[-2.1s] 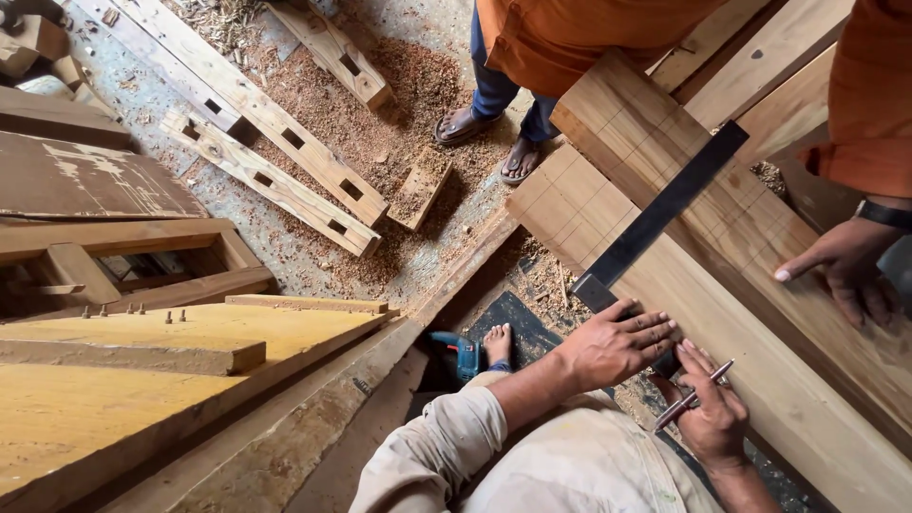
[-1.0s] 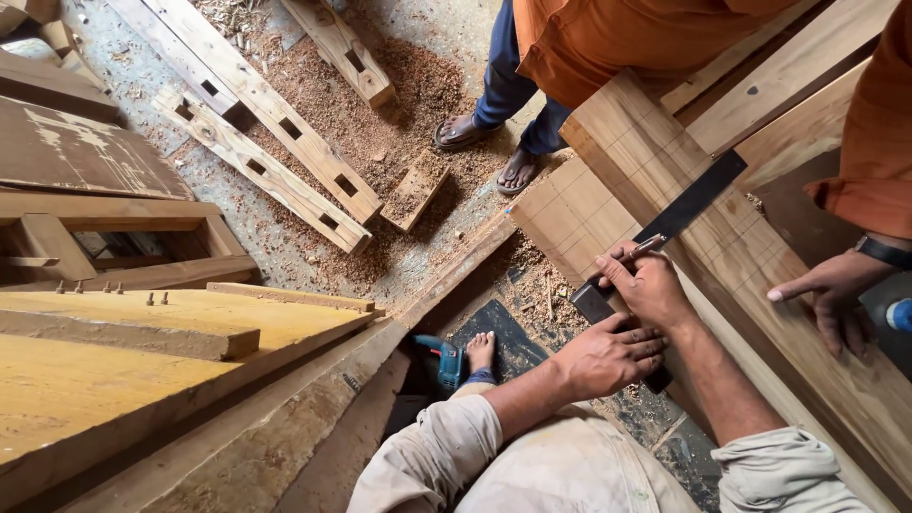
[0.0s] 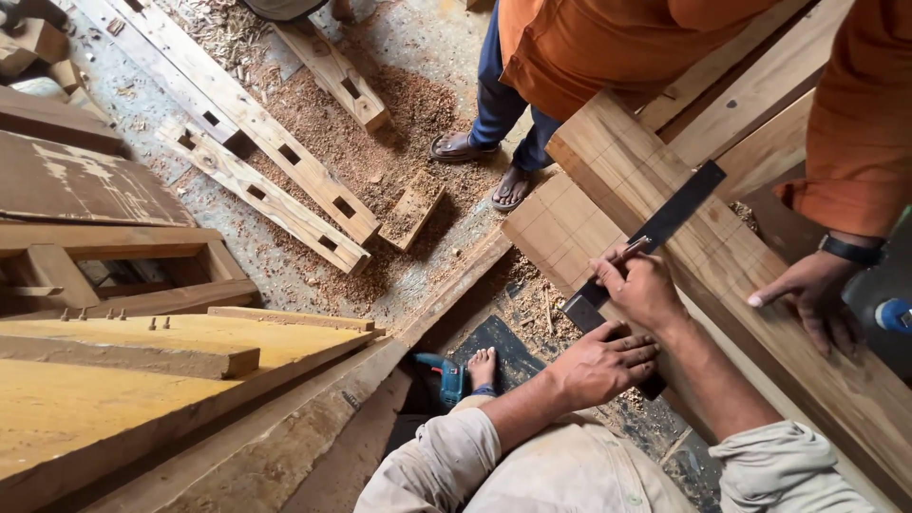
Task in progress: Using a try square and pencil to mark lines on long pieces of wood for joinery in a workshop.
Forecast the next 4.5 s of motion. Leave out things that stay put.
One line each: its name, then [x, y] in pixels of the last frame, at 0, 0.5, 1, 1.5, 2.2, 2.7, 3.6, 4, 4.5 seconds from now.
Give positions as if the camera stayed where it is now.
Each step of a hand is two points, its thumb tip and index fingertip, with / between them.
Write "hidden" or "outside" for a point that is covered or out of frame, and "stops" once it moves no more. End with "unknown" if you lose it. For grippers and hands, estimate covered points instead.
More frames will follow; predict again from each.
black try square: [644, 237] [641, 241] [644, 241] [644, 242] [638, 256] [646, 261] [651, 280] [647, 278] [646, 270]
pencil: [621, 258] [614, 262] [618, 260] [642, 239] [696, 249] [691, 429] [697, 439] [613, 469] [661, 419]
left hand: [632, 377]/[651, 363] [629, 374]/[647, 363] [631, 376]/[649, 363] [631, 379]/[650, 367] [632, 380]/[655, 367] [644, 390]/[671, 370] [652, 403]/[682, 383] [637, 414]/[667, 387] [638, 409]/[666, 390]
right hand: [591, 268]/[598, 276] [588, 269]/[595, 274] [591, 267]/[595, 272] [618, 240]/[619, 253] [660, 246]/[654, 247] [661, 414]/[679, 410] [672, 418]/[691, 414] [589, 503]/[594, 479] [609, 431]/[612, 420]

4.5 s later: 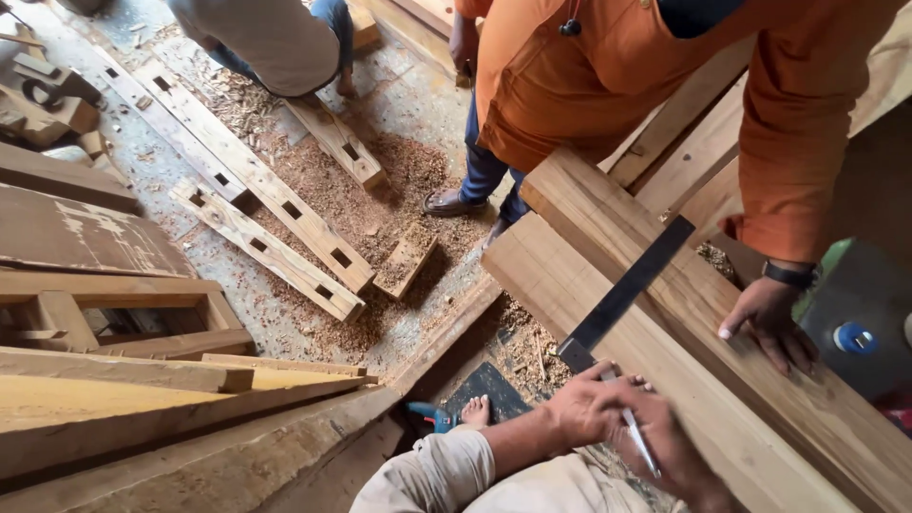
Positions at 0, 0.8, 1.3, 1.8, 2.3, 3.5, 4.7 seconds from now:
black try square: [618, 301] [621, 301] [617, 302] [626, 297] [616, 307] [642, 311] [637, 303]
pencil: [636, 432] [677, 464] [703, 455] [615, 319] [641, 276] [704, 341] [611, 319]
left hand: [623, 434]/[648, 414] [628, 422]/[653, 402] [626, 422]/[650, 405] [627, 424]/[645, 411] [627, 426]/[646, 413] [646, 437]/[666, 421] [640, 430]/[657, 416]
right hand: [588, 444]/[592, 437] [654, 453]/[664, 446] [673, 441]/[675, 423] [591, 323]/[589, 331] [608, 288]/[614, 301] [670, 331]/[669, 339] [587, 325]/[595, 338]

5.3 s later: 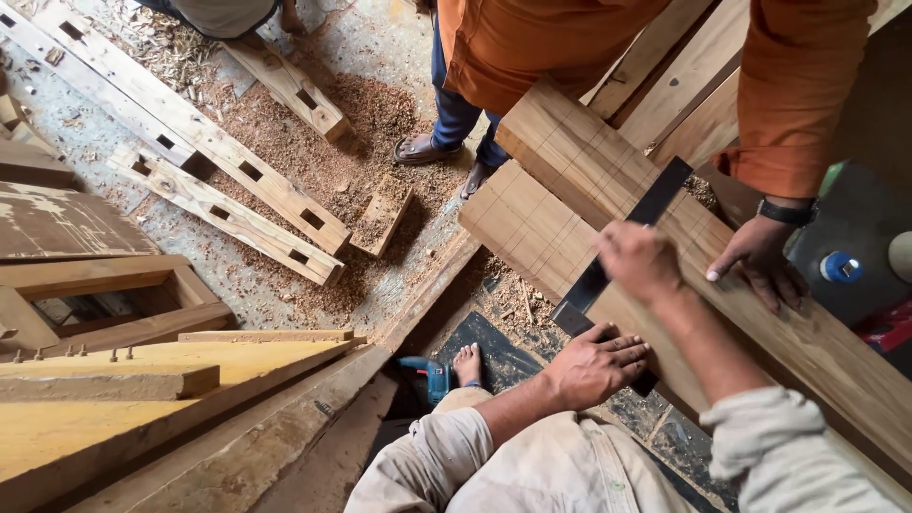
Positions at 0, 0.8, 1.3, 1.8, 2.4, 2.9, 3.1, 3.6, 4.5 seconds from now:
black try square: [627, 225] [623, 265] [675, 310] [641, 278] stops
pencil: [610, 242] [666, 383] [718, 477] [689, 443] [688, 443] [728, 423] [677, 345] [642, 274] [684, 332]
left hand: [622, 377]/[641, 363] [634, 391]/[655, 374] [682, 442]/[707, 417] [647, 407]/[672, 385] [648, 405]/[670, 385] stops
right hand: [595, 239]/[604, 248] [657, 343]/[663, 331] [707, 456]/[715, 455] [665, 426]/[683, 422] [666, 422]/[682, 418] [695, 392]/[690, 369] [652, 335]/[639, 317] [605, 285]/[612, 290] [662, 305]/[661, 297]

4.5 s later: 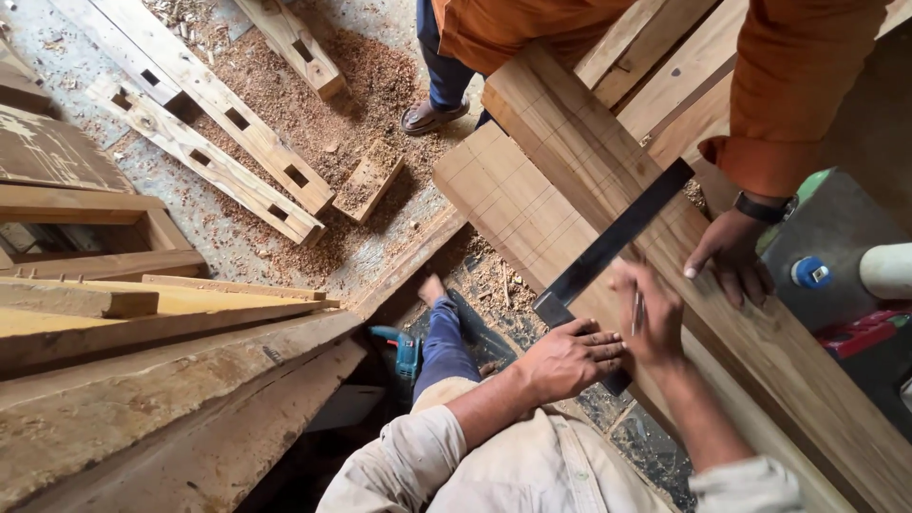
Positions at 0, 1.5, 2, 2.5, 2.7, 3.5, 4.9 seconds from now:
black try square: [606, 248] [608, 256] [610, 255] [610, 254] [609, 251] [608, 256] [636, 280]
pencil: [637, 302] [649, 426] [672, 379] [590, 272] [589, 270] [586, 276] [675, 450]
left hand: [599, 370]/[617, 359] [604, 384]/[629, 365] [604, 385]/[624, 369] [602, 385]/[620, 370] [603, 385]/[619, 370] [603, 385]/[620, 372] [631, 407]/[659, 388]
right hand: [618, 274]/[618, 267] [621, 408]/[636, 407] [653, 351]/[648, 329] [559, 282]/[562, 288] [559, 281]/[562, 287] [572, 271]/[578, 273] [653, 430]/[668, 427]

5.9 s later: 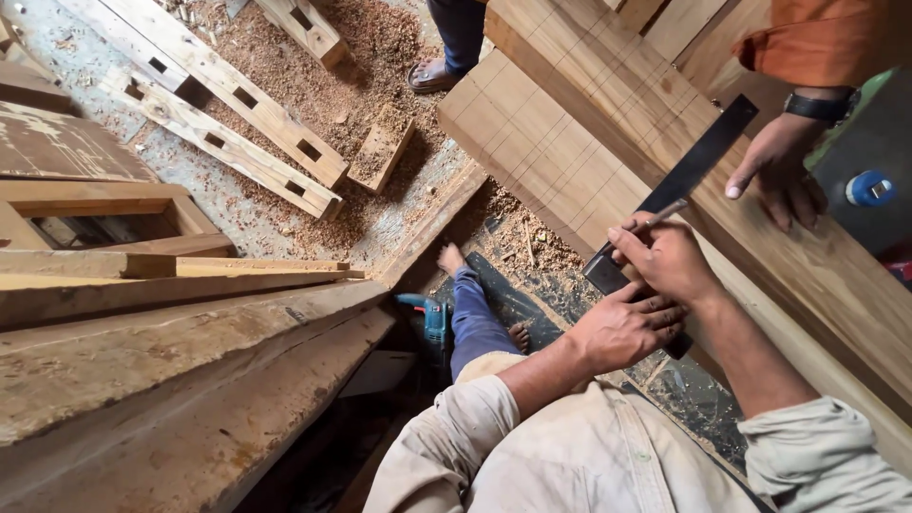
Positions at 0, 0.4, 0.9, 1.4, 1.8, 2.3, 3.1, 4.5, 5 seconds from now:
black try square: [663, 197] [659, 197] [666, 267] [673, 337] [626, 240] [703, 334] [690, 192] [690, 200] [689, 203]
pencil: [648, 224] [630, 223] [658, 240] [688, 258] hidden hidden [744, 379] [740, 376] [721, 245]
left hand: [657, 338]/[676, 323] [656, 338]/[675, 322] [654, 330]/[678, 315] [641, 326]/[663, 310] [587, 353]/[604, 339] [654, 325]/[675, 309] [687, 336]/[711, 314] [691, 334]/[717, 316] [688, 333]/[706, 319]
right hand: [615, 234]/[616, 240] [602, 230]/[607, 238] [592, 236]/[608, 260] [647, 239]/[650, 228] [606, 247]/[606, 251] [615, 414]/[557, 403] [695, 356]/[712, 326] [716, 354]/[731, 340] [682, 244]/[669, 243]

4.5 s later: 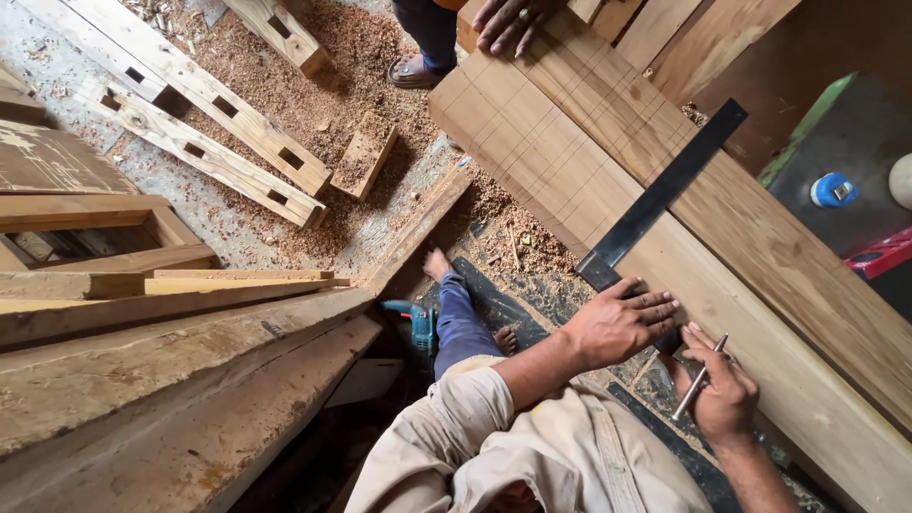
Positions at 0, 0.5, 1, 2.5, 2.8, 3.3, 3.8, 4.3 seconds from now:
black try square: [650, 205] [648, 209] [661, 194] [651, 207] [620, 222] [636, 220] [742, 339] [667, 241]
pencil: [700, 378] [676, 250] [631, 217] [596, 254] [632, 184] [680, 307] [666, 350] [654, 386]
left hand: [652, 337]/[677, 319] [649, 336]/[667, 322] [651, 336]/[668, 322] [643, 343]/[660, 335] [623, 346]/[649, 333] [627, 350]/[645, 343] [672, 438]/[718, 382] [569, 460]/[668, 451]
right hand: [677, 357]/[691, 342] [640, 249]/[628, 248] [599, 231]/[605, 237] [578, 251]/[589, 245] [609, 192]/[618, 201] [646, 283]/[639, 268] [641, 422]/[651, 408] [629, 335]/[630, 322]

